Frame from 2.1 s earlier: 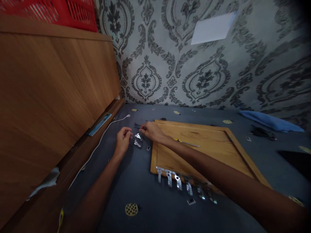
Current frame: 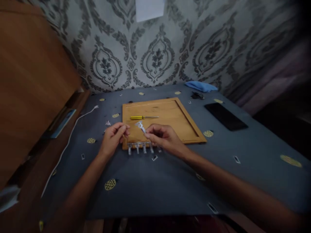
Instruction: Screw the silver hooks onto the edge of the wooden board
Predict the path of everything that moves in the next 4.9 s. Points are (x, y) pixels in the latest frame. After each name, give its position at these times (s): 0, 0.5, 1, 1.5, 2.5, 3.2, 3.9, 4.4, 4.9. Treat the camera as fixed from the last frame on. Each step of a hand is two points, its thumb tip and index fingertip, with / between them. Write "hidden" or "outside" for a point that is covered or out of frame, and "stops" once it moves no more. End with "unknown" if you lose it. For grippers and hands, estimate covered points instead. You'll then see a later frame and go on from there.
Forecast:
silver metal hook: (141, 127) (178, 144) (177, 145) (176, 144) (177, 143) (176, 143) (175, 145) stops
left hand: (129, 126)/(129, 130) (162, 146)/(160, 138) (172, 155)/(170, 143) (172, 154)/(169, 145) (174, 154)/(171, 144) (173, 153)/(170, 145) (173, 152)/(173, 144) stops
right hand: (143, 136)/(146, 138) (179, 149)/(181, 154) (177, 150)/(179, 156) (176, 150)/(178, 156) (177, 150)/(179, 156) (179, 149)/(178, 154) (185, 150)/(173, 145) stops

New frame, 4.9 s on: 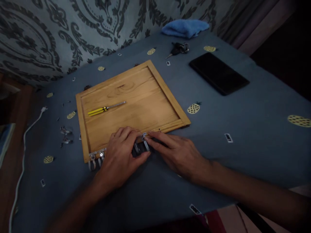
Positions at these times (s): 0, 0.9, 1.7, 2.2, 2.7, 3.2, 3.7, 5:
left hand: (144, 148)/(144, 139) (143, 149)/(138, 140) (140, 154)/(135, 139) (137, 151)/(134, 141) (138, 152)/(135, 141) (143, 154)/(137, 139) (145, 152)/(137, 139) (148, 149)/(143, 138)

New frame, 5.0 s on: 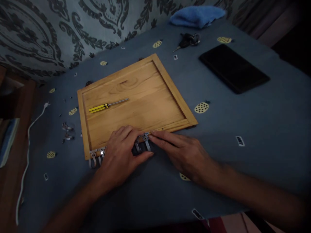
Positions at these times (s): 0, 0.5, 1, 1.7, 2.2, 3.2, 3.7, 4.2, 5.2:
left hand: (151, 150)/(145, 137) (150, 149)/(145, 138) (150, 150)/(144, 138) (146, 153)/(139, 137) (148, 153)/(141, 137) (152, 151)/(144, 138) stops

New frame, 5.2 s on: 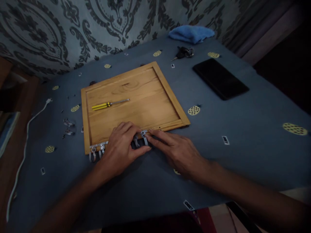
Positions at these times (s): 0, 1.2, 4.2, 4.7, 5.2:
left hand: (149, 146)/(143, 136) (148, 146)/(144, 135) (130, 214)/(136, 190) (135, 154)/(129, 140) (132, 150)/(129, 141)
right hand: (162, 143)/(143, 138) (166, 143)/(145, 137) (167, 141)/(144, 136) stops

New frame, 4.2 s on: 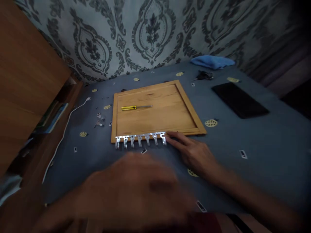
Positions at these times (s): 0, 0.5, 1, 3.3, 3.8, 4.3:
left hand: (152, 188)/(158, 172) (155, 150)/(150, 138) (152, 147)/(150, 138) (101, 117)/(99, 112) (100, 119)/(98, 115) (97, 120)/(95, 116)

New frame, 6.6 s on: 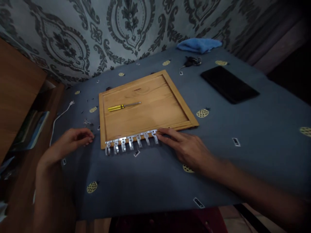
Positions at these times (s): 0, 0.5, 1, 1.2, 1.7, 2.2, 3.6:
left hand: (93, 137)/(93, 139) (130, 130)/(127, 132) (153, 128)/(153, 126) (155, 128)/(154, 127) (157, 130)/(155, 129) (156, 131)/(154, 130) (160, 144)/(151, 134)

